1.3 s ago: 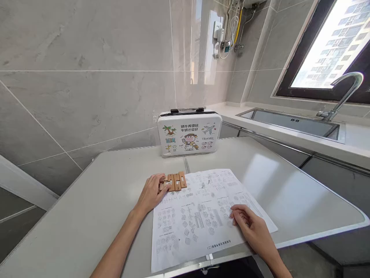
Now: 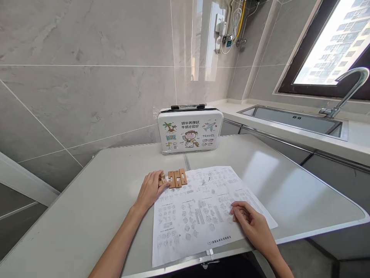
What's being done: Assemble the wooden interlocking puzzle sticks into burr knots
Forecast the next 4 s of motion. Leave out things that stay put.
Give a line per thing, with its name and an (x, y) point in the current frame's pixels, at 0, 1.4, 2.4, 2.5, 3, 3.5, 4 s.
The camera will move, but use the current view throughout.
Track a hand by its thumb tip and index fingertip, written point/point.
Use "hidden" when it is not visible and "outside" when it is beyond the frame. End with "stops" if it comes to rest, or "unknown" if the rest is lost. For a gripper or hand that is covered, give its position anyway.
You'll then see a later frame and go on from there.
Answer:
light wooden burr knot pieces: (162, 181) (203, 205) (206, 206) (206, 206) (206, 204) (197, 190) (199, 192)
left hand: (168, 181)/(165, 173) (200, 217)/(198, 190) (211, 224)/(209, 196) (212, 226)/(211, 198) (211, 224)/(208, 195) (202, 199)/(194, 182) (205, 203)/(198, 183)
right hand: (234, 207)/(232, 209) (204, 216)/(208, 209) (215, 209)/(213, 203) (216, 207)/(213, 203) (216, 204)/(213, 199) (201, 215)/(207, 211) (210, 204)/(206, 198)

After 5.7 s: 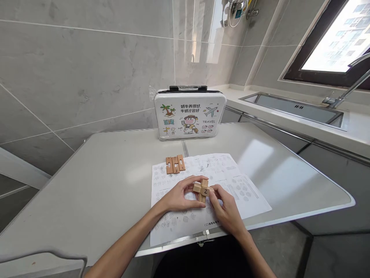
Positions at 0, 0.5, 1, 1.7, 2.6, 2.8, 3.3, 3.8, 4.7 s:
light wooden burr knot pieces: (202, 190) (203, 187) (224, 158) (224, 154) stops
flat notched wooden piece: (169, 165) (169, 165) (169, 165) (169, 165) (180, 164) stops
flat notched wooden piece: (176, 164) (176, 164) (176, 164) (176, 164) (186, 167) (186, 168) (185, 176) (185, 166) (190, 169)
flat slotted wooden piece: (182, 162) (182, 162) (182, 162) (182, 162) (193, 164) (194, 158) (197, 157) (200, 155) (197, 163)
left hand: (207, 210)/(210, 181) (206, 206)/(205, 176) (188, 180)/(186, 167) (188, 181)/(187, 168) (185, 175)/(185, 170) (185, 175)/(188, 174) (186, 180)/(184, 176) (184, 168)/(184, 177) (186, 170)/(187, 178)
right hand: (209, 191)/(207, 198) (210, 189)/(211, 199) (228, 158)/(228, 165) (226, 155)/(231, 165) (192, 171)/(195, 158) (194, 162)/(196, 154) (196, 163)/(198, 154) (204, 157)/(197, 154) (201, 172)/(191, 157)

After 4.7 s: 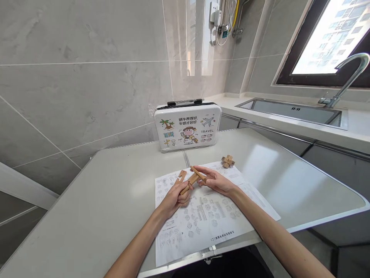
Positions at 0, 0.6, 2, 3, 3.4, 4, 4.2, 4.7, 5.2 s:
right hand: (204, 183)/(193, 168) (206, 187)/(194, 169) (205, 188)/(194, 171) (205, 185)/(193, 167) (206, 188)/(193, 169) (205, 187)/(194, 170) (205, 189)/(194, 171) stops

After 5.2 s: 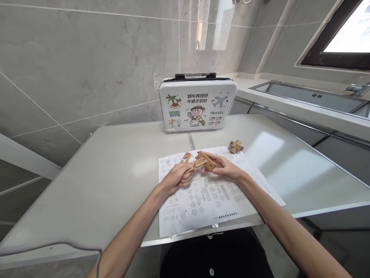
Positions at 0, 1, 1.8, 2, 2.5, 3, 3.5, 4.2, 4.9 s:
flat notched wooden piece: (186, 158) (186, 158) (186, 158) (186, 158) (187, 158) (193, 148) (193, 147) (191, 150) (195, 151)
flat notched wooden piece: (199, 163) (200, 171) (191, 158) (179, 150) (175, 148) (178, 148) (180, 150) (184, 150) (188, 152)
flat slotted wooden piece: (206, 161) (205, 169) (193, 157) (179, 148) (174, 147) (177, 147) (179, 149) (181, 151) (185, 150)
left hand: (196, 164)/(193, 173) (201, 170)/(196, 179) (190, 155)/(194, 166) (180, 150)/(186, 155) (176, 149)/(182, 152) (179, 150)/(185, 152) (181, 151)/(186, 156) (185, 154)/(187, 163) (191, 159)/(191, 168)
right hand: (212, 173)/(198, 153) (209, 184)/(197, 158) (206, 160)/(199, 152) (199, 161)/(197, 155) (179, 166)/(185, 153) (196, 147)/(188, 147) (195, 150)/(190, 145) (190, 156)/(187, 147) (195, 151)/(189, 146)

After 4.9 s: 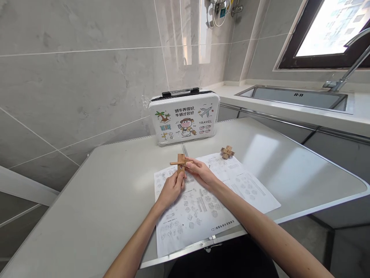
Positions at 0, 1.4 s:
flat notched wooden piece: (181, 165) (183, 174)
flat slotted wooden piece: (177, 164) (185, 171)
left hand: (184, 172)/(186, 180) (181, 171)/(179, 185)
right hand: (186, 164)/(182, 159) (187, 163)/(187, 167)

